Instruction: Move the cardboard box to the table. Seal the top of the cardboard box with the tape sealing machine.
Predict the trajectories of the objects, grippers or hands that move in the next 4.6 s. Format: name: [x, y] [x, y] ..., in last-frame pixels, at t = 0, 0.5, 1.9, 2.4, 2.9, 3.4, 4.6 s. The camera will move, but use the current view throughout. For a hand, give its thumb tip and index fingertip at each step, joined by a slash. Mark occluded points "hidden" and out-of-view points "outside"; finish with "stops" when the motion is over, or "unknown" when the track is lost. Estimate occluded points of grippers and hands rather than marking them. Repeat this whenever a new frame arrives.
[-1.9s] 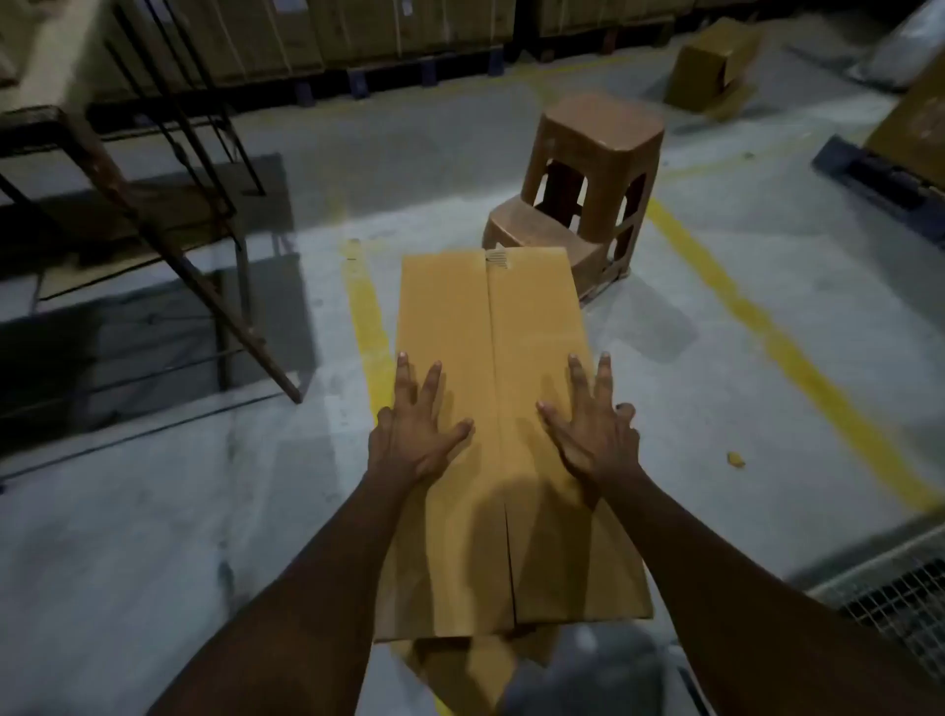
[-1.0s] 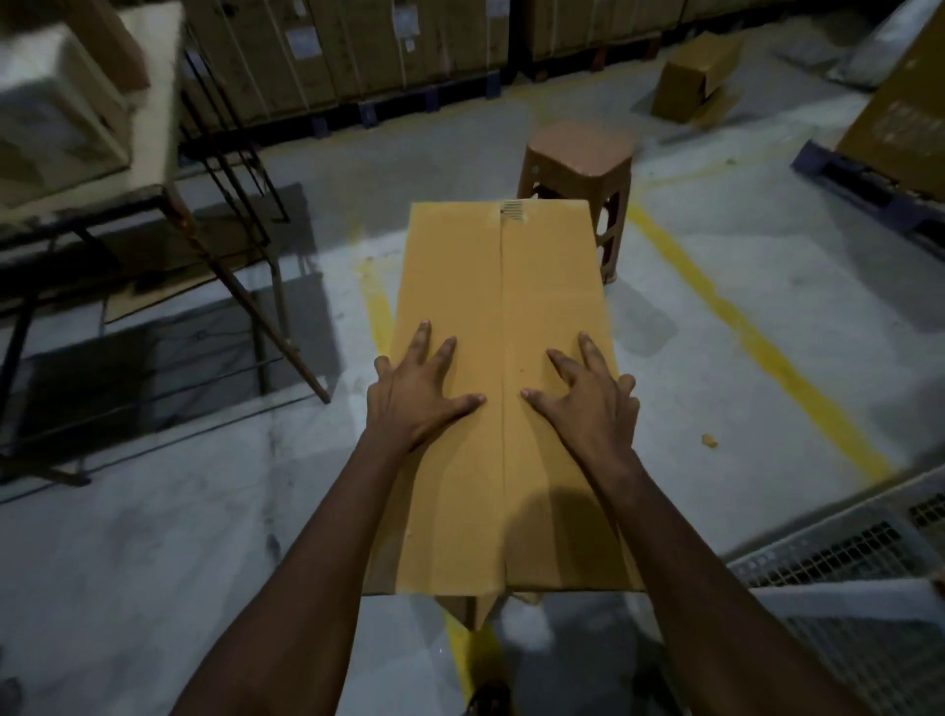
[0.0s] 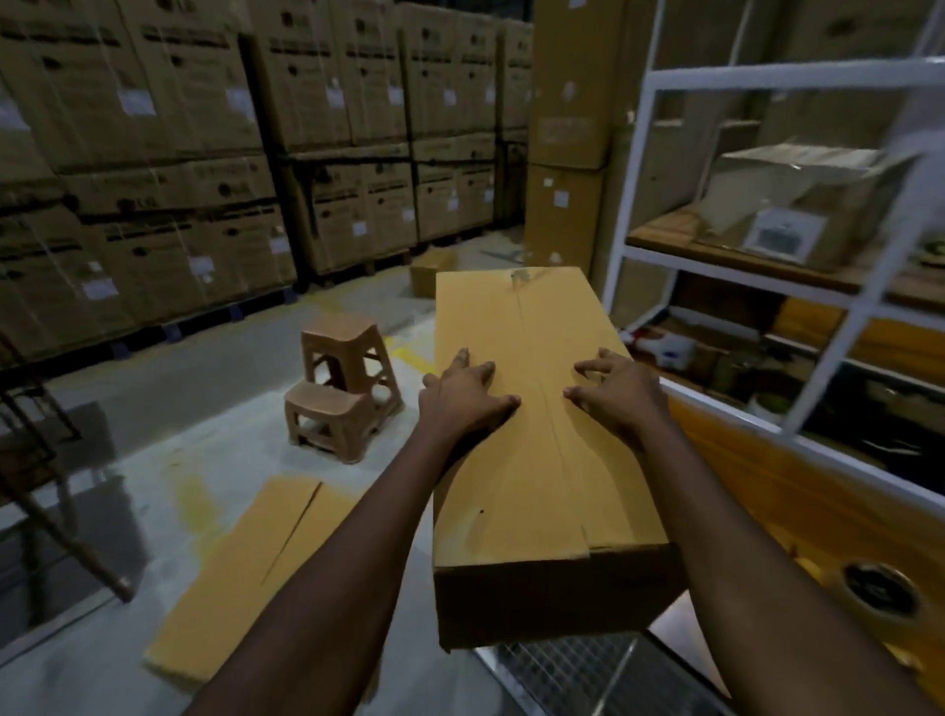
long brown cardboard box: [543, 443] [574, 470] [629, 430] [642, 434] [596, 418] [590, 424] [770, 513]
yellow tape dispenser with tape roll: [871, 605] [871, 605] [871, 605] [911, 626] outside [671, 300] [703, 292]
left hand: [520, 400]/[485, 363] [610, 560]/[627, 469] [799, 469]/[766, 427] [814, 465]/[775, 425] [711, 404]/[696, 375] [554, 329]/[549, 313] [617, 375]/[613, 356]
right hand: [561, 391]/[576, 368] [655, 455]/[663, 420] [928, 714]/outside [944, 699]/outside outside [730, 352]/[753, 334] [718, 322]/[736, 353]

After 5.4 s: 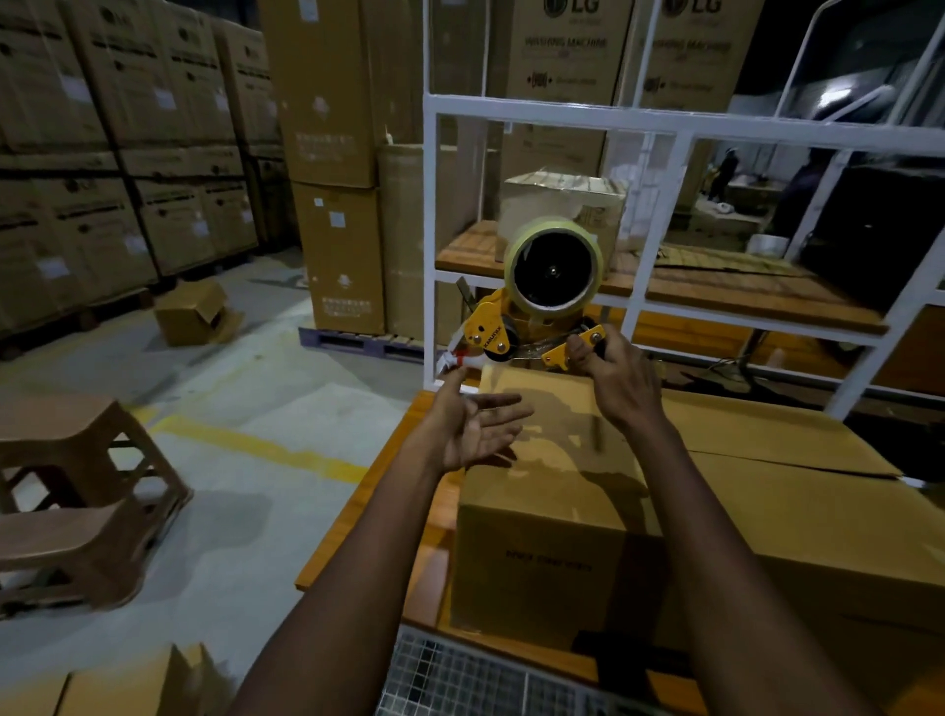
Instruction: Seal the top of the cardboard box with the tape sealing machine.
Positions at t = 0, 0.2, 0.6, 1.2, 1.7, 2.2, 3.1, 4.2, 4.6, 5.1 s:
long brown cardboard box: [672, 517] [672, 517] [672, 517] [672, 517] [672, 517] [672, 517] [668, 502] [687, 519] [702, 520] [685, 531]
yellow tape dispenser with tape roll: [543, 303] [544, 301] [550, 319] [549, 366] [543, 385] [543, 387] [541, 389] [676, 417] [680, 416] [851, 440]
left hand: [471, 365]/[522, 403] [483, 361]/[500, 381] [453, 385]/[459, 398] [450, 405]/[453, 420] [466, 424]/[471, 442] [450, 422]/[458, 417] [488, 429]/[481, 380] [595, 461]/[568, 417] [548, 443]/[523, 404] [535, 442]/[517, 400]
right hand: [571, 333]/[582, 350] [565, 336]/[579, 347] [571, 356]/[580, 379] [572, 387]/[597, 377] [567, 401]/[590, 391] [566, 406]/[592, 392] [565, 412]/[589, 386] [719, 437]/[729, 410] [727, 436]/[734, 405] [917, 468]/[895, 444]

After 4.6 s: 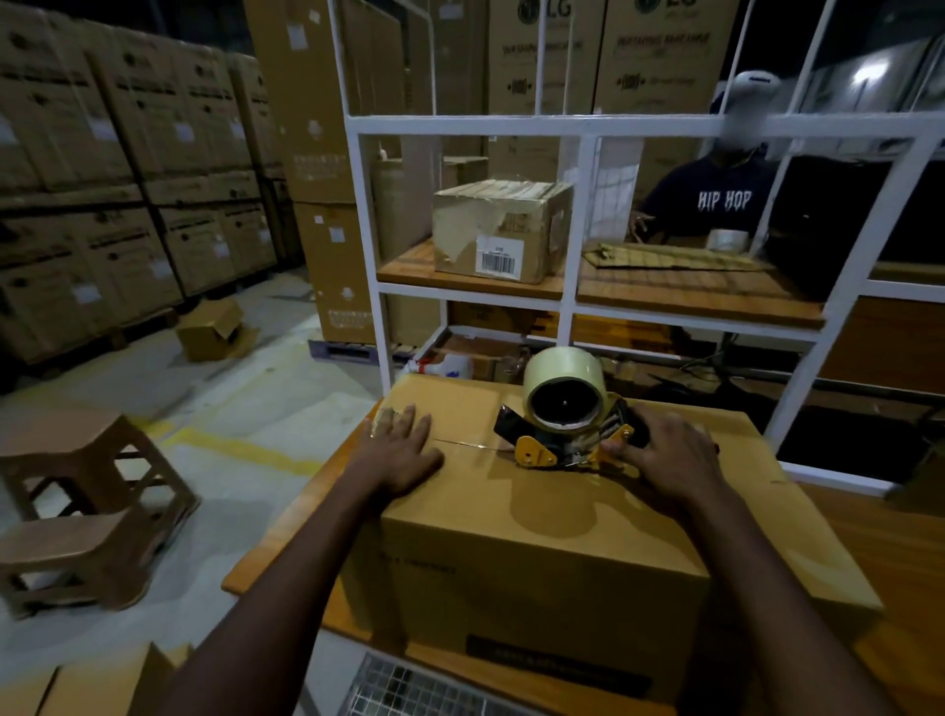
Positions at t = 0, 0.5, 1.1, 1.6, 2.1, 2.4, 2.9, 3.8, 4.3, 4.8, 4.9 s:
long brown cardboard box: [591, 524] [576, 534] [520, 515] [503, 503] [493, 503] [505, 507] [528, 521] [562, 528] [571, 526] [548, 519] [545, 517]
yellow tape dispenser with tape roll: [564, 419] [728, 440] [674, 438] [659, 435] [656, 442] [769, 457] [776, 455] [885, 515] [798, 525] [760, 511] [765, 510]
left hand: [439, 448]/[425, 411] [431, 448]/[423, 407] [398, 428]/[401, 390] [506, 454]/[494, 408] [593, 487]/[572, 439] [590, 483]/[576, 437] [749, 565]/[682, 473] [731, 548]/[677, 465] [745, 555]/[706, 473] [744, 556]/[698, 472] [744, 553]/[696, 470]
right hand: [602, 439]/[621, 407] [776, 468]/[791, 444] [701, 469]/[744, 446] [685, 467]/[731, 446] [697, 473]/[728, 450] [813, 499]/[828, 478] [817, 501]/[835, 498] [937, 569]/[942, 541] [848, 566]/[852, 525] [808, 547]/[837, 533] [813, 545]/[842, 554]

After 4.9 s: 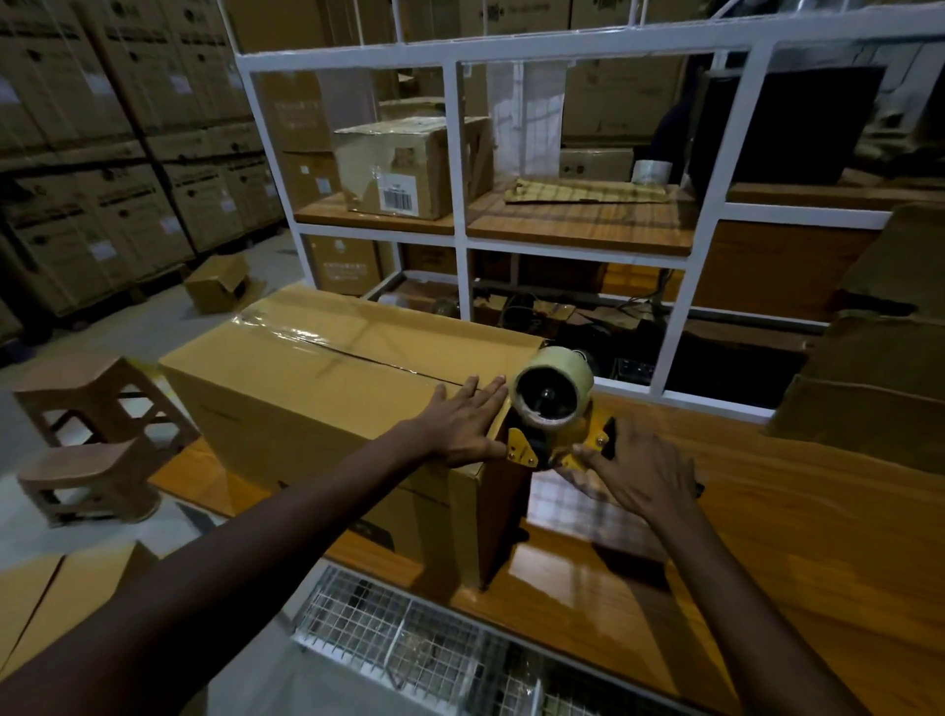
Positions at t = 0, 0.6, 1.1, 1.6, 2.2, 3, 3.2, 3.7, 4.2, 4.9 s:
long brown cardboard box: [362, 418] [362, 411] [353, 420] [402, 424] [466, 443] [360, 447] [333, 445] [350, 432] [318, 438] [320, 441]
yellow tape dispenser with tape roll: [551, 413] [582, 448] [601, 336] [359, 284] [342, 295] [247, 331] [224, 343] [221, 332] [180, 320] [189, 293]
left hand: [508, 445]/[505, 381] [508, 440]/[503, 377] [485, 416]/[489, 385] [289, 363]/[290, 333] [240, 402]/[264, 383] [161, 487]/[169, 398] [175, 515]/[158, 424] [232, 496]/[190, 427] [96, 406]/[115, 379] [162, 425]/[197, 409]
right hand: [575, 440]/[617, 451] [606, 479]/[628, 483] [612, 376]/[651, 394] [368, 317]/[412, 331] [349, 334]/[396, 341] [263, 365]/[320, 361] [254, 380]/[300, 366] [246, 367]/[295, 380] [200, 360]/[243, 377] [204, 330]/[248, 362]

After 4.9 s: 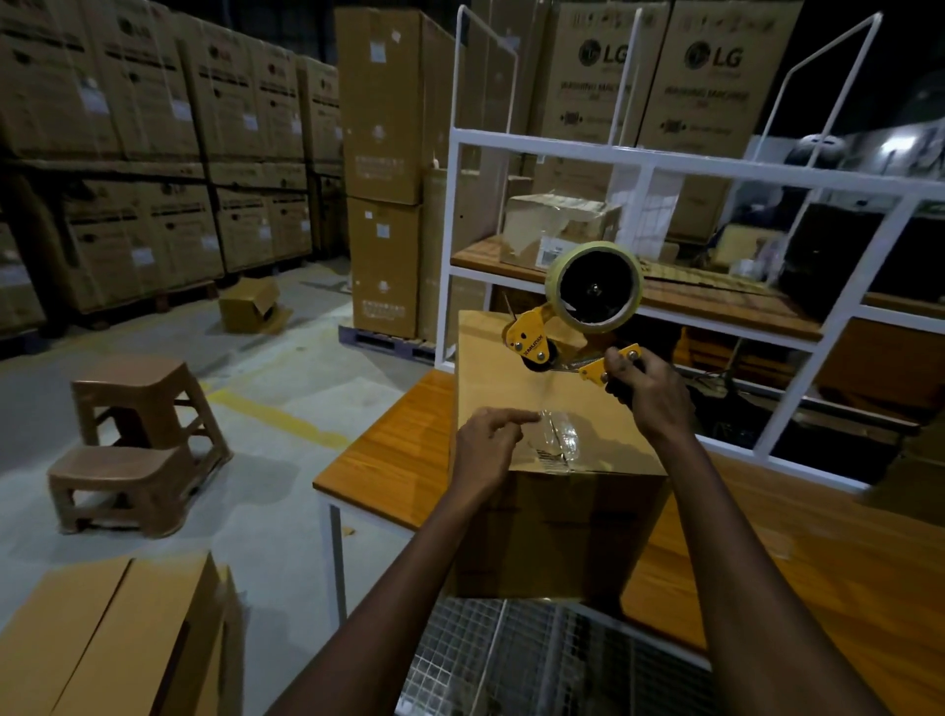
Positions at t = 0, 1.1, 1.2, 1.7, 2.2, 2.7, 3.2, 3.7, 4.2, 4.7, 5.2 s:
yellow tape dispenser with tape roll: [580, 316] [569, 354] [558, 369] [548, 400] [540, 417] [540, 421] [540, 421] [536, 421] [654, 433] [660, 433] [708, 441]
left hand: [512, 419]/[536, 410] [481, 424]/[489, 435] [470, 438]/[479, 445] [434, 454]/[436, 474] [445, 465]/[448, 486] [453, 462]/[454, 499] [475, 519]/[454, 465] [479, 489]/[464, 461] [476, 486]/[461, 462] [530, 492]/[527, 469] [597, 507]/[582, 459]
right hand: [609, 345]/[606, 375] [600, 382]/[599, 402] [590, 394]/[592, 415] [580, 424]/[589, 412] [578, 431]/[590, 423] [573, 440]/[590, 428] [573, 440]/[591, 424] [570, 441]/[597, 433] [702, 449]/[703, 435] [716, 452]/[705, 426] [744, 463]/[754, 451]

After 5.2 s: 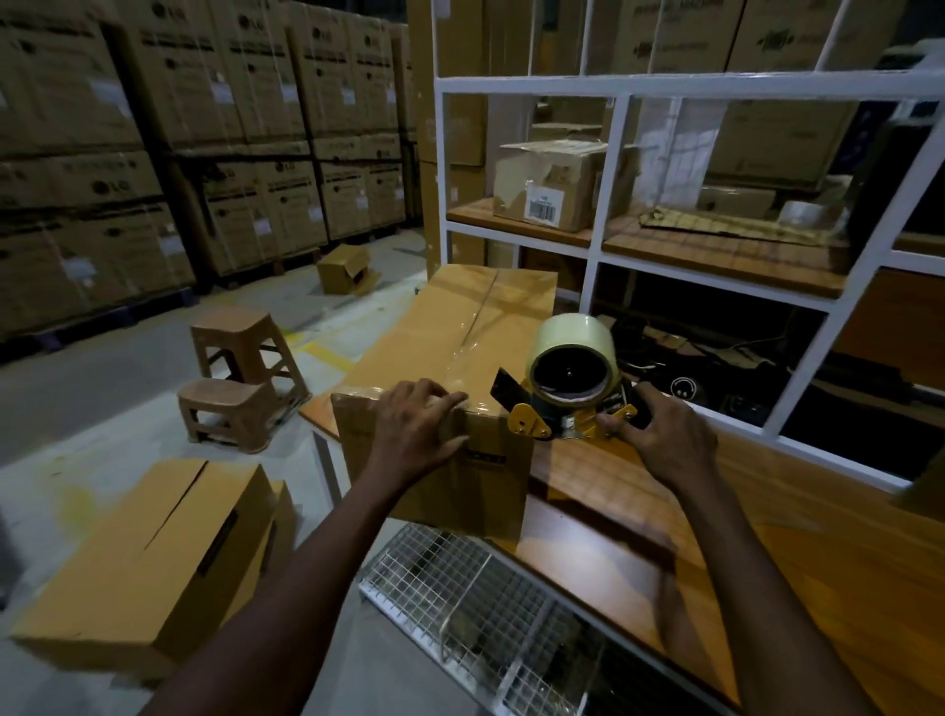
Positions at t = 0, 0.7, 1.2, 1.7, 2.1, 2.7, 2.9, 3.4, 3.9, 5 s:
long brown cardboard box: [450, 391] [464, 399] [467, 396] [470, 391] [464, 389] [462, 391] [459, 392] [454, 388] [435, 395] [442, 394]
yellow tape dispenser with tape roll: [569, 388] [604, 409] [669, 426] [593, 444] [585, 442] [583, 521] [619, 481] [563, 347] [442, 300] [476, 303]
left hand: [460, 443]/[453, 398] [507, 456]/[501, 409] [500, 449]/[503, 411] [501, 452]/[503, 412] [500, 455]/[503, 413] [504, 453]/[504, 417] [503, 457]/[507, 412] [355, 392]/[365, 365] [338, 412]/[343, 382] [351, 409]/[372, 393]
right hand: [598, 413]/[622, 403] [633, 440]/[646, 415] [700, 457]/[704, 437] [619, 470]/[635, 454] [610, 468]/[631, 464] [615, 545]/[649, 556] [642, 512]/[665, 525] [572, 379]/[609, 391] [443, 329]/[491, 340] [471, 335]/[516, 350]

